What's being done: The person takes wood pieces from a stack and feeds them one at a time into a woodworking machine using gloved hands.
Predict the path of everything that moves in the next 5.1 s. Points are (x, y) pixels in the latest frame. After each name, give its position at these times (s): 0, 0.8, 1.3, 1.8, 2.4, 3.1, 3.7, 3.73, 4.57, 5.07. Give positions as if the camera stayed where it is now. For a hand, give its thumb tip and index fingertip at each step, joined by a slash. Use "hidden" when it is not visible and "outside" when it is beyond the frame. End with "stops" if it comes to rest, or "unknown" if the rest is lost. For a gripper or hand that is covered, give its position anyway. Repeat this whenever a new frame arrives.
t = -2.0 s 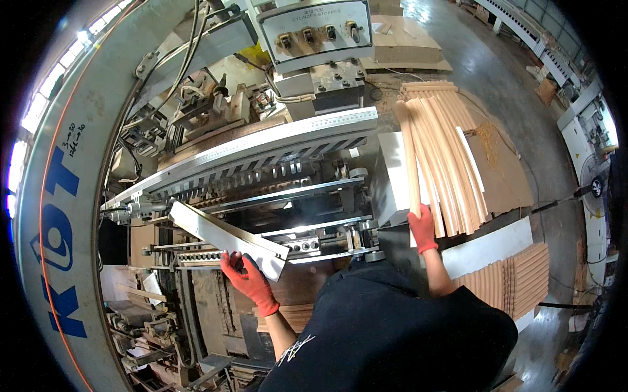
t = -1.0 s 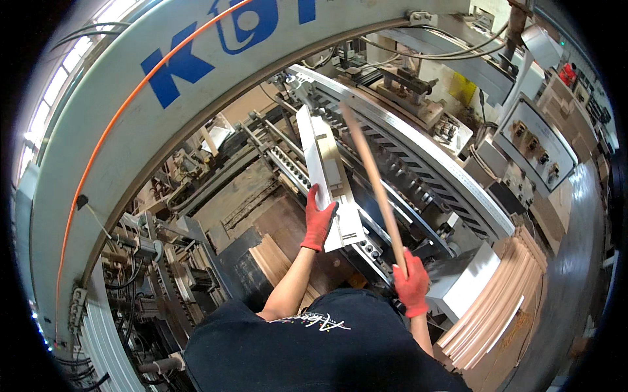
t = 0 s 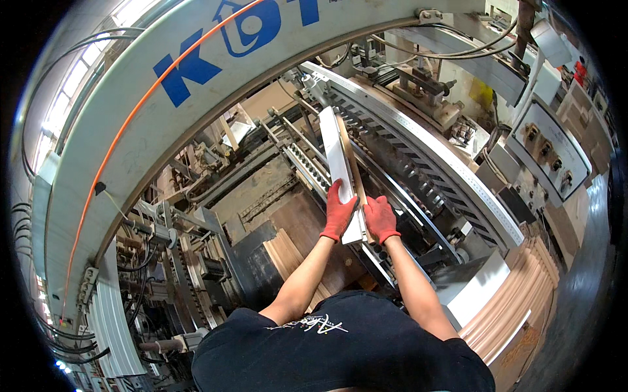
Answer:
long white wooden jig: (339, 172) (360, 166) (385, 149) (385, 153) (382, 161) (383, 155) (380, 154) (381, 153) (379, 154) (374, 159)
curved wooden strip: (353, 171) hidden hidden hidden hidden hidden (379, 157) (380, 156) (377, 157) (373, 162)
left hand: (354, 197)/(339, 180) (360, 178)/(342, 165) (381, 140)/(357, 148) (378, 141)/(354, 150) (356, 149)/(354, 154) (357, 150)/(356, 158) (359, 146)/(360, 157) (359, 146)/(360, 156) (347, 142)/(353, 149) (360, 171)/(349, 156)
right hand: (366, 206)/(367, 202) (395, 215)/(402, 217) (443, 203)/(441, 205) (426, 208)/(425, 213) (427, 204)/(431, 201) (424, 206)/(436, 198) (423, 210)/(433, 194) (424, 210)/(433, 194) (380, 243)/(385, 229) (381, 234)/(381, 230)

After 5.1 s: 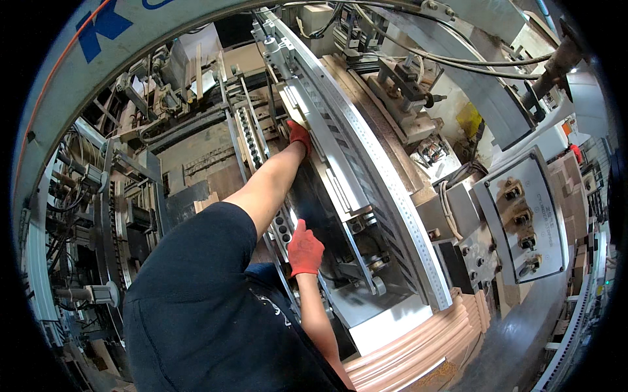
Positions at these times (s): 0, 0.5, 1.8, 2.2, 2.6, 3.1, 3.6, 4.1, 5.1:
long white wooden jig: (327, 147) (340, 149) (328, 145) (331, 142) (279, 155) (269, 151) (277, 152) (271, 153) (271, 163)
curved wooden strip: (325, 149) (336, 151) hidden hidden hidden (286, 154) (293, 160) (302, 194) (242, 164)
left hand: (307, 154)/(301, 136) (312, 152)/(303, 137) (315, 202)/(317, 186) (315, 189)/(310, 167) (296, 200)/(276, 170) (268, 199)/(254, 173) (276, 202)/(265, 174) (286, 211)/(276, 185) (240, 199)/(251, 184)
right hand: (299, 232)/(301, 227) (299, 232)/(305, 227) (361, 207)/(364, 211) (367, 199)/(365, 206) (284, 229)/(279, 230) (278, 209)/(290, 208) (283, 217)/(291, 216) (290, 272)/(290, 257) (282, 291)/(260, 268)

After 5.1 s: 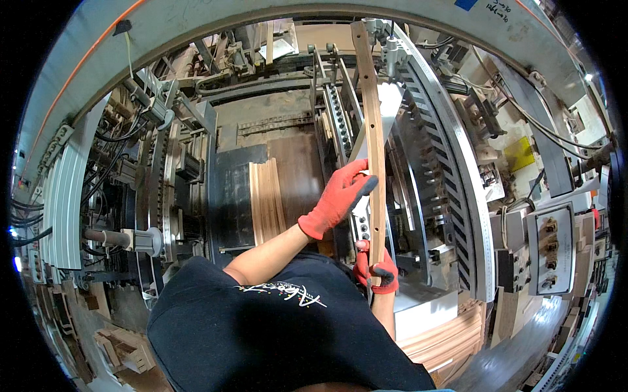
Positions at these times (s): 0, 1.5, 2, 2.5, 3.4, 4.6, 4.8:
curved wooden strip: (375, 147) (377, 147) (300, 125) (275, 197) (281, 204) (289, 201) (289, 201)
left hand: (373, 178)/(378, 166) (383, 195)/(382, 168) (321, 170)/(318, 169) (282, 220)/(278, 218) (270, 235)/(264, 232) (315, 165)/(306, 152) (342, 182)/(337, 166)
right hand: (380, 266)/(357, 243) (370, 260)/(356, 242) (371, 230)/(378, 223) (374, 256)/(382, 254) (396, 265)/(405, 267) (360, 253)/(366, 254) (394, 283)/(398, 283)

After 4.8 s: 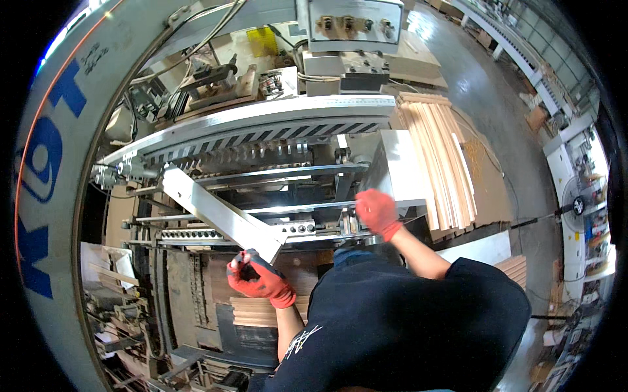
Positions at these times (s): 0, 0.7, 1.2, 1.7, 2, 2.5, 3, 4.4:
long white wooden jig: (222, 214) (222, 214) (222, 214) (222, 214) (222, 214) (218, 215) (217, 217) (225, 174)
curved wooden strip: (420, 162) (411, 167) (435, 117) (349, 77) (333, 161) (259, 193) (243, 197) hidden
left hand: (246, 258)/(229, 262) (233, 234)/(214, 227) (262, 217)/(245, 204) (346, 172)/(332, 150) (309, 204)/(300, 183) (234, 211)/(204, 210) (231, 223)/(208, 228) (223, 187)/(205, 198)
right hand: (360, 203)/(361, 198) (418, 195)/(410, 191) (403, 183)/(408, 179) (356, 184)/(355, 170) (391, 133)/(399, 111) (347, 196)/(352, 188) (293, 218)/(289, 211) (283, 159)/(293, 154)

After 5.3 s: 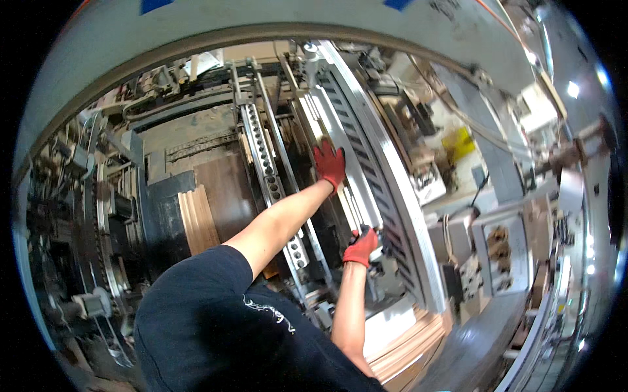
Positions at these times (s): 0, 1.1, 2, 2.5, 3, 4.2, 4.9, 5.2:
left hand: (342, 152)/(324, 139) (313, 132)/(307, 139) (318, 143)/(310, 149) (315, 139)/(307, 145) (313, 138)/(307, 145) (298, 287)/(306, 222) outside (308, 342)/(321, 331)
right hand: (367, 227)/(366, 228) (348, 229)/(369, 225) (304, 259)/(314, 243) (295, 263)/(302, 246) (296, 263)/(302, 247) (298, 250)/(313, 216) (295, 251)/(301, 223) (312, 257)/(327, 241)

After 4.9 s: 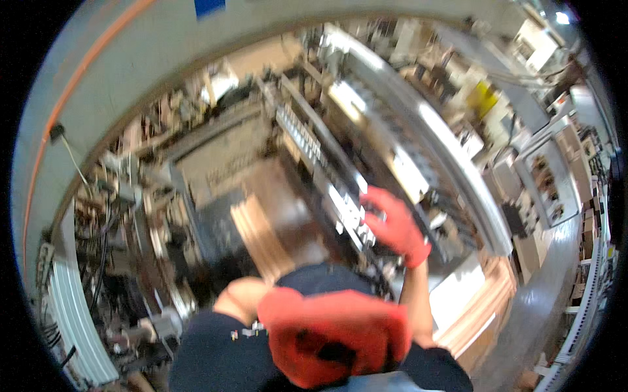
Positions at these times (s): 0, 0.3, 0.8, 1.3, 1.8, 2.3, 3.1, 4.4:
long white wooden jig: (381, 139) (381, 139) (381, 139) (381, 139) (381, 139) (381, 139) (381, 139) (344, 147)
left hand: (362, 389)/(366, 380) (404, 288)/(414, 273) (467, 248)/(484, 233) (466, 381)/(487, 376) (481, 382)/(491, 381) (411, 366)/(400, 361) (418, 360)/(408, 348) (390, 158)/(375, 137)
right hand: (365, 220)/(364, 193) (377, 233)/(387, 215) (375, 228)/(381, 221) (374, 223)/(379, 217) (372, 221)/(377, 214) (371, 224)/(377, 216) (372, 222)/(379, 214) (368, 223)/(366, 220)

